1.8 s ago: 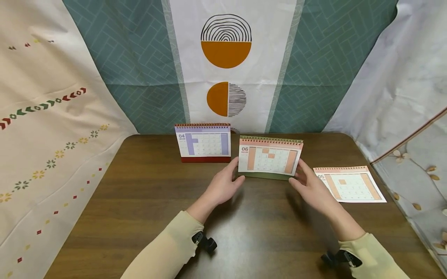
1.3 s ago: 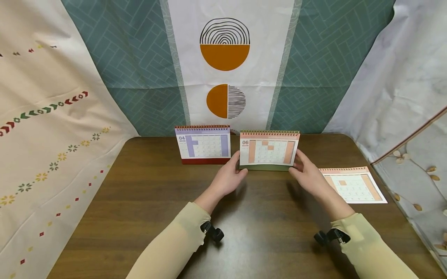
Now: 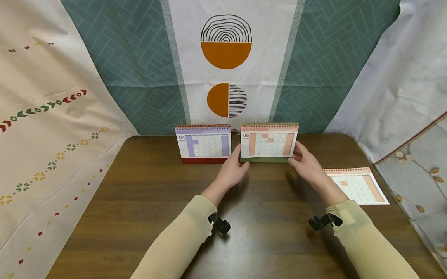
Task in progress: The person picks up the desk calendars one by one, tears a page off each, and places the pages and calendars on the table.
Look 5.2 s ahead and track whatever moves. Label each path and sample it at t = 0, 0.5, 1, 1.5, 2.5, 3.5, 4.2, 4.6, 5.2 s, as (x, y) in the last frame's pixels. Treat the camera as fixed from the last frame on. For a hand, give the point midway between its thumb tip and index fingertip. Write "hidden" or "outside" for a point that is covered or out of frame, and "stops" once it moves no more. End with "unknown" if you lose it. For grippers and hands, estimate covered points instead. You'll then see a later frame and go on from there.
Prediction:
left hand: (242, 152) (242, 153) (242, 154) (241, 154) (233, 157) (224, 160) (208, 156) (199, 154) (184, 150)
right hand: (290, 149) (290, 151) (290, 151) (291, 151) (285, 152) (272, 153) (257, 153) unknown

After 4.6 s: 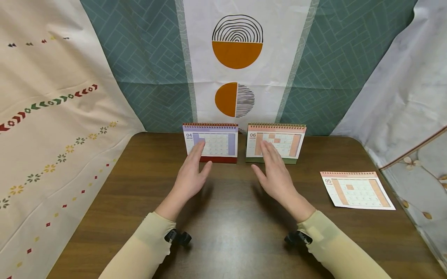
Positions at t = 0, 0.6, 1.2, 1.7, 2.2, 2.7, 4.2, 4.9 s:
left hand: (206, 152) (192, 147) (184, 145) (184, 145) (185, 146) (187, 146) (186, 146) (191, 148)

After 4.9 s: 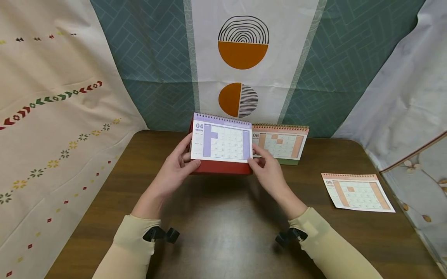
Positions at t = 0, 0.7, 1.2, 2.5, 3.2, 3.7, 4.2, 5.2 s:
desk calendar with red base: (221, 144) (224, 141) (227, 145) (239, 158) stops
purple April calendar page: (222, 139) (224, 135) (229, 137) (240, 151) stops
left hand: (195, 146) (195, 145) (199, 147) (210, 153) stops
right hand: (247, 152) (229, 153) (223, 155) (213, 161) (215, 159) (213, 159) (214, 160) (217, 159)

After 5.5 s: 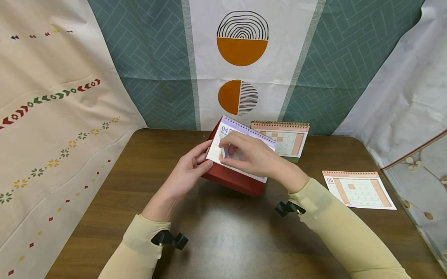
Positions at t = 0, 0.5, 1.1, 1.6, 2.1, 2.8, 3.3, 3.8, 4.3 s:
desk calendar with red base: (238, 157) (238, 156) (239, 154) (237, 151) (230, 156) (232, 159) (233, 167) (228, 162) (227, 161)
purple April calendar page: (241, 150) (242, 148) (243, 145) (240, 144) (243, 150) (261, 143) (274, 147) (286, 136) (294, 136)
left hand: (212, 151) (211, 151) (211, 151) (213, 151) (207, 154) (207, 154) (208, 159) (200, 156) (198, 154)
right hand: (219, 156) (221, 151) (228, 144) (224, 149) (235, 132) (266, 121) (274, 120) (304, 104) (318, 105)

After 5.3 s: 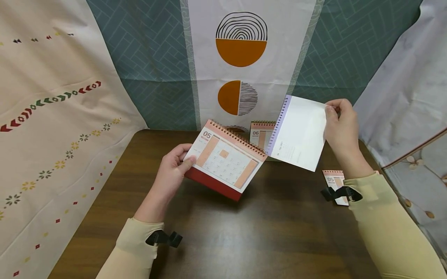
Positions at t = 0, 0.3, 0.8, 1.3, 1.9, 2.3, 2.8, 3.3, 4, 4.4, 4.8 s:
desk calendar with red base: (226, 160) (227, 160) (229, 157) (226, 155) (214, 154) stops
purple April calendar page: (299, 133) (301, 133) (304, 132) (314, 128) (338, 143) (355, 150) (375, 159) (365, 171) (362, 185) (362, 187) (362, 189)
left hand: (195, 153) (195, 153) (197, 152) (193, 150) (183, 149) stops
right hand: (327, 106) (331, 107) (336, 109) (347, 109) (371, 123) (386, 128) (403, 131) (377, 155) (338, 193) (335, 196) (334, 196)

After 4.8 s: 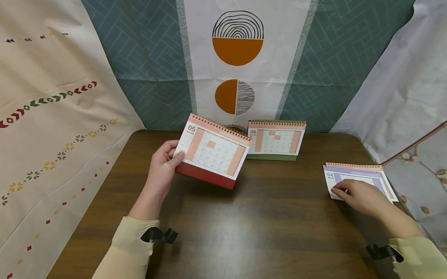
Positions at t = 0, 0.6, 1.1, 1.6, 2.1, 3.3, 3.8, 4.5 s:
left hand: (183, 148) (184, 148) (185, 147) (187, 147) (189, 149) (187, 158) (187, 163) (188, 165)
right hand: (332, 193) (308, 169) (267, 164) (247, 157) (243, 159) (237, 160) (237, 164) (239, 167)

